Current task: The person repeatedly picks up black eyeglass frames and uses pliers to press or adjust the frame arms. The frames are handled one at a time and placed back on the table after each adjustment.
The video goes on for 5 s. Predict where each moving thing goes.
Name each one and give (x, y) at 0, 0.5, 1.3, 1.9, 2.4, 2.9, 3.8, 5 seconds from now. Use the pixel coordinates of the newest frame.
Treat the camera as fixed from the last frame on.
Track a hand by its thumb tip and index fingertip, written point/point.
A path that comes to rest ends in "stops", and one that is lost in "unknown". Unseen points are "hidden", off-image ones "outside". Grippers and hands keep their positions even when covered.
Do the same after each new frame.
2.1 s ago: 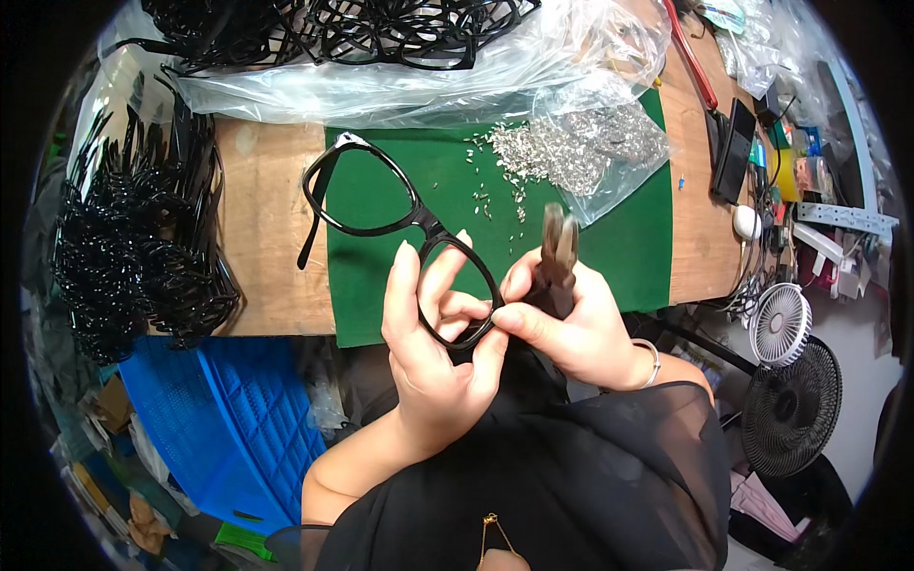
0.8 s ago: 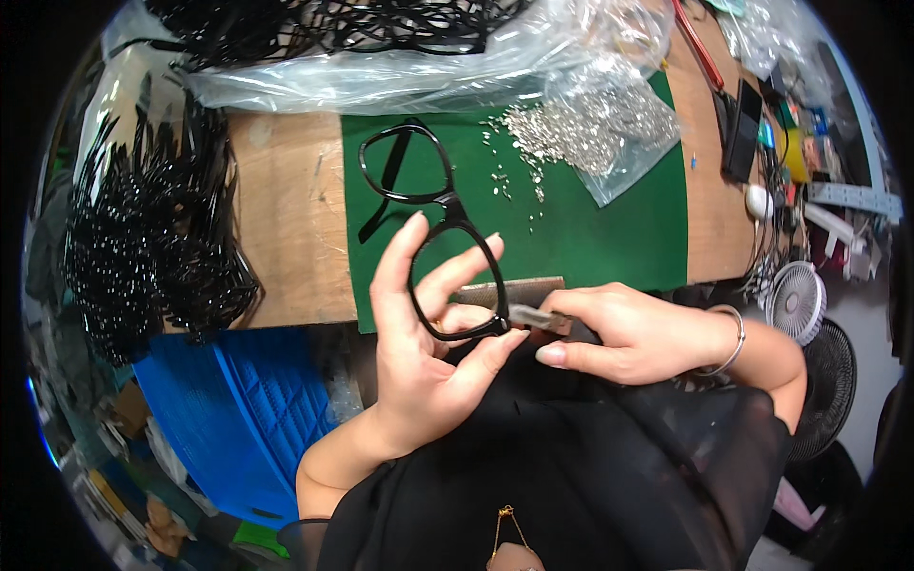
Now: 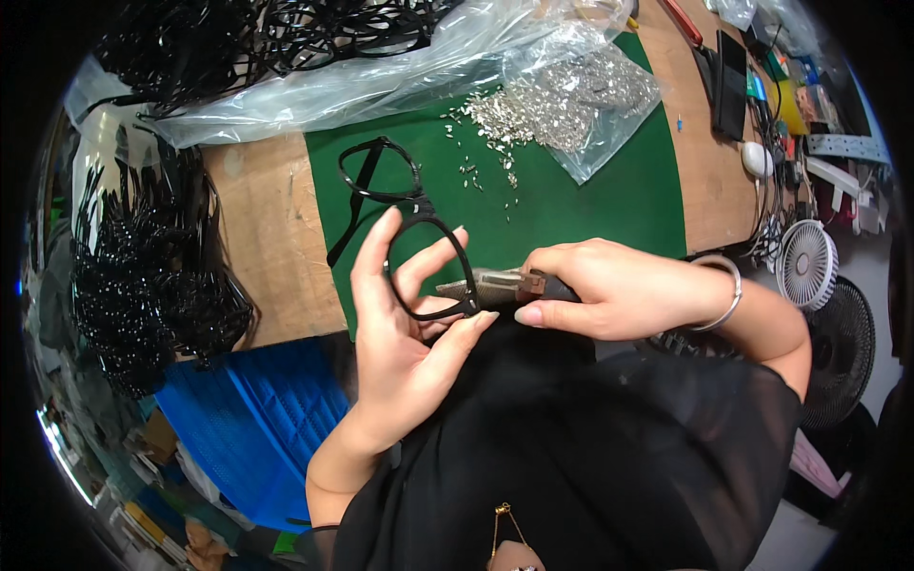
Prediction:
metal pliers: (526, 287) (524, 211) (536, 221) (524, 211) (536, 232) (532, 237) (528, 336) (548, 271)
black eyeglass frame: (420, 207) (392, 267) (469, 279) (476, 298) (483, 315) (479, 323) (460, 381) (308, 271)
left hand: (479, 319)/(391, 213) (462, 347)/(367, 257) (499, 322)/(480, 267) (511, 329)/(480, 265) (519, 356)/(490, 287) (522, 361)/(491, 297) (494, 399)/(495, 363) (330, 25)/(330, 13)
right hand: (529, 321)/(540, 296) (535, 226)/(533, 210) (516, 251)/(522, 244) (486, 255)/(487, 250) (495, 279)/(495, 271) (489, 286)/(495, 277) (530, 348)/(528, 315) (557, 289)/(553, 273)

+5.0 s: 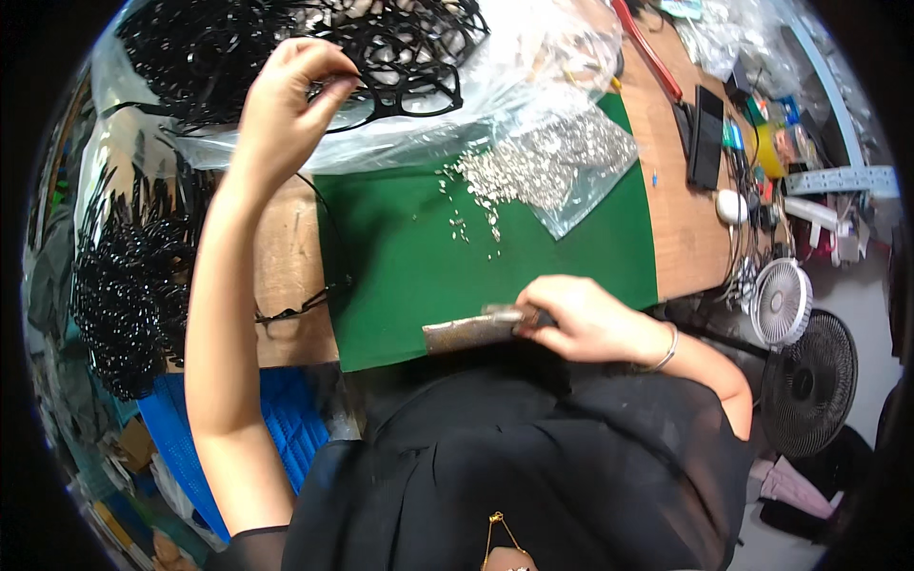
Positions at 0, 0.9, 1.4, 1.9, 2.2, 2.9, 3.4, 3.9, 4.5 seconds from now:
metal pliers: (523, 315) (548, 264) (553, 272) (545, 279) (539, 286) (529, 356) (514, 350) (536, 313) (508, 248)
black eyeglass frame: (387, 97) (416, 233) (442, 233) (438, 232) (437, 233) (438, 257) (462, 252) (426, 267) (434, 399)
left hand: (348, 81)/(349, 69) (484, 345)/(381, 245) (500, 333)/(414, 257) (508, 329)/(420, 256) (512, 335)/(410, 250) (490, 366)/(400, 264) (487, 363)/(416, 257) (467, 377)/(386, 262) (393, 444)/(408, 359)
right hand: (531, 332)/(528, 318) (519, 294)/(526, 281) (506, 316)/(512, 304) (503, 322)/(499, 301) (504, 323)/(496, 307) (519, 388)/(525, 367) (517, 375)/(528, 345) (526, 340)/(531, 320) (517, 260)/(520, 246)

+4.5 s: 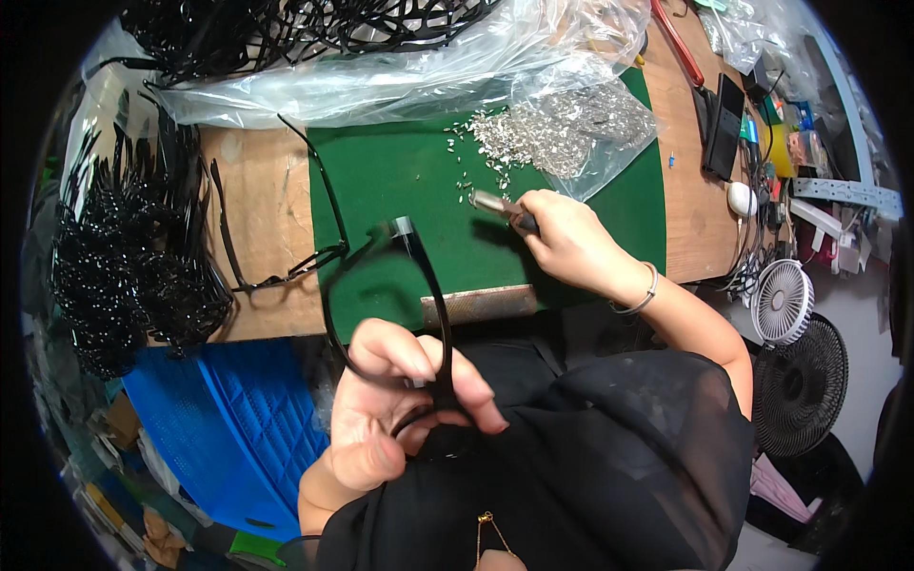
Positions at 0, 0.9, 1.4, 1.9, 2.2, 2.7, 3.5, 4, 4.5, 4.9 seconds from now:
metal pliers: (514, 216) (541, 246) (531, 342) (511, 345) (535, 318) (498, 291) (484, 232) (517, 194) (511, 189) (560, 272)
black eyeglass frame: (440, 390) (483, 326) (455, 374) (450, 386) (429, 362) (308, 258) stops
black eyeglass frame: hidden hidden hidden hidden hidden hidden outside (339, 212) (379, 226) (455, 191)
left hand: (396, 450)/(409, 342) (513, 363)/(481, 298) (484, 412)/(480, 356) (469, 397)/(475, 366) (450, 380)/(449, 334) (329, 261)/(315, 226) outside/(322, 9) (401, 420)/(299, 237) (441, 365)/(306, 237) (508, 317)/(410, 207)
right hand: (523, 229)/(527, 214) (491, 284)/(496, 275) (518, 367)/(513, 339) (503, 347)/(507, 321) (516, 346)/(528, 314) (491, 319)/(499, 292) (503, 244)/(494, 196) (525, 210)/(531, 203) (514, 205)/(526, 195) (516, 298)/(523, 283)

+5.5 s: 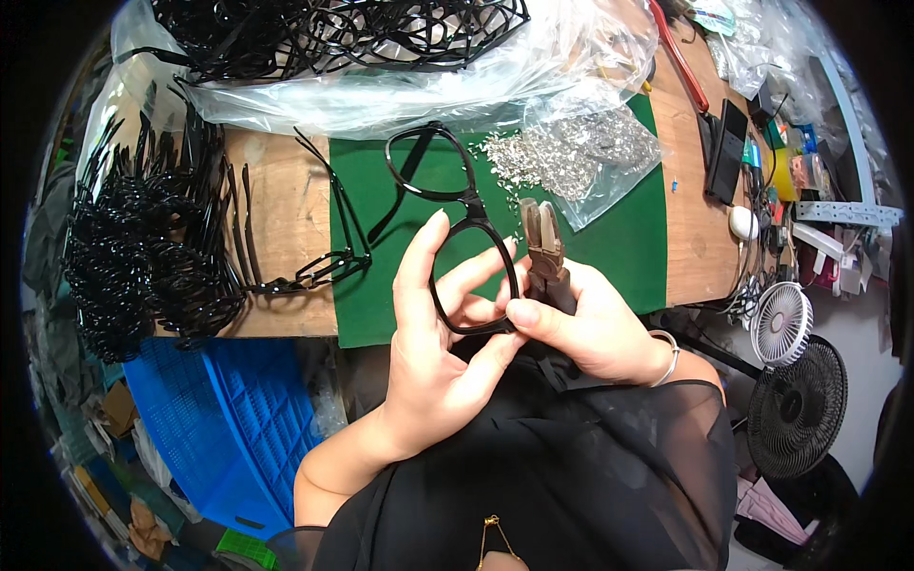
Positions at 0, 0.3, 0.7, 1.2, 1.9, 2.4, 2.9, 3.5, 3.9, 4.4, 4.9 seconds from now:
metal pliers: (547, 263) (562, 307) (529, 336) (548, 300) (517, 214) (570, 273) (548, 254) (554, 259) (540, 344) (522, 353) (527, 299)
black eyeglass frame: (474, 208) (456, 219) (490, 222) (497, 211) (444, 325) (499, 311) (501, 321) (508, 329) (477, 366) (469, 379) (388, 327)
left hand: (519, 333)/(435, 217) (502, 360)/(417, 225) (502, 349)/(433, 221) (498, 341)/(439, 216) (461, 452)/(386, 276) (518, 357)/(498, 295) (514, 367)/(502, 301) (521, 379)/(510, 311) (494, 410)/(493, 348) (483, 405)/(488, 370) (415, 345)/(413, 308)
right hand: (510, 306)/(509, 297) (541, 347)/(533, 327) (531, 368)/(535, 334) (535, 332)/(541, 313) (523, 230)/(531, 218) (520, 298)/(530, 293) (519, 286)/(516, 293) (517, 301)/(520, 296) (526, 371)/(526, 342) (524, 358)/(530, 328) (512, 331)/(522, 301)

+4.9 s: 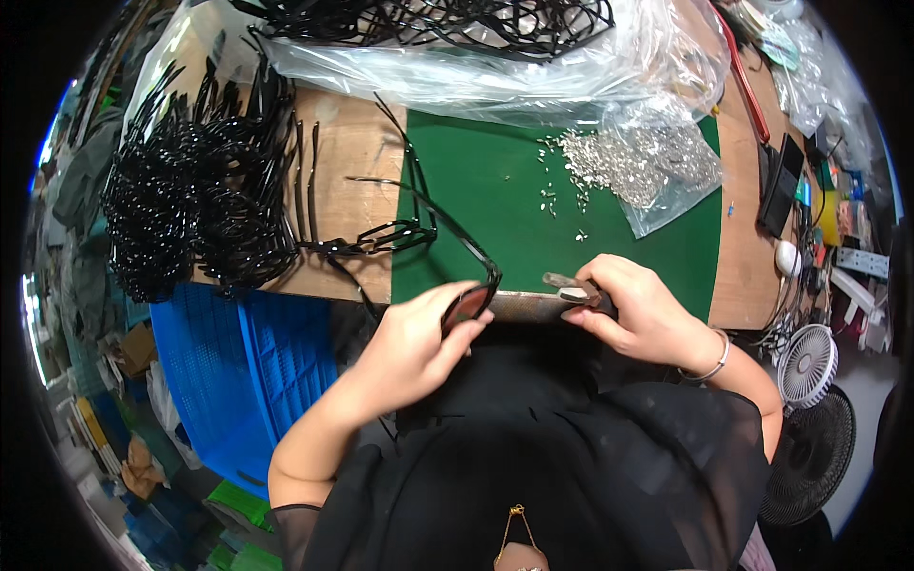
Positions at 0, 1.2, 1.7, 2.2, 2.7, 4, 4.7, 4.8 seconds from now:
metal pliers: (588, 294) (568, 261) (584, 235) (621, 247) (650, 264) (598, 336) (587, 233) (579, 234)
black eyeglass frame: (457, 300) (391, 257) stops
black eyeglass frame: hidden outside (470, 194) (528, 209) (594, 197) (588, 222) (487, 320) (521, 324)
left hand: (473, 323)/(476, 286) outside (527, 316)/(376, 195) (557, 338)/(486, 203) (597, 321)/(569, 199) (574, 349)/(545, 211) (505, 437)/(422, 254) (519, 449)/(461, 264)
right hand: (569, 323)/(583, 296) (577, 275)/(582, 232) (591, 249)/(596, 234) (599, 268)/(609, 263) (613, 305)/(605, 287) (598, 374)/(612, 353) (589, 247)/(599, 238) (590, 248)/(599, 239)

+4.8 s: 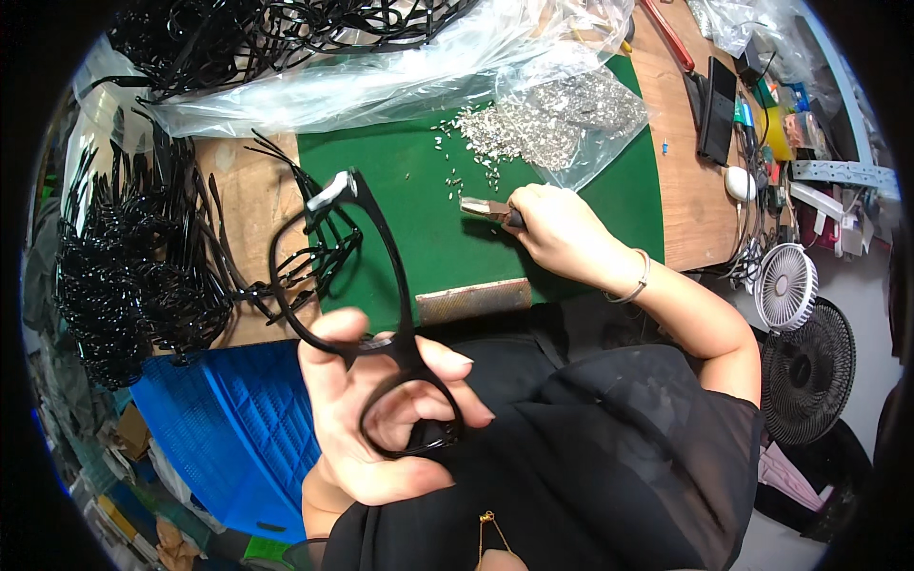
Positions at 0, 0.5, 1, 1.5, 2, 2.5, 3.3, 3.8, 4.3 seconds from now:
metal pliers: (501, 214) (565, 257) (533, 240) (534, 320) (526, 339) (543, 319) (517, 284) (519, 277) (497, 274)
black eyeglass frame: (404, 351) (490, 308) (487, 318) (460, 355) (468, 373) (444, 389) (311, 267) stops
left hand: (448, 471)/(346, 294) (516, 347)/(485, 283) (516, 365)/(489, 285) (488, 394)/(483, 326) (493, 399)/(494, 354) (468, 393)/(469, 357) (333, 135)/(332, 93) (242, 21)/(248, 10) (131, 66)/(159, 62)
right hand: (516, 226)/(524, 214) (508, 274)/(516, 273) (493, 282)/(500, 283) (520, 354)/(530, 321) (528, 360)/(529, 332) (535, 342)/(539, 312) (510, 308)/(518, 285) (516, 301)/(523, 280) (513, 286)/(504, 243)

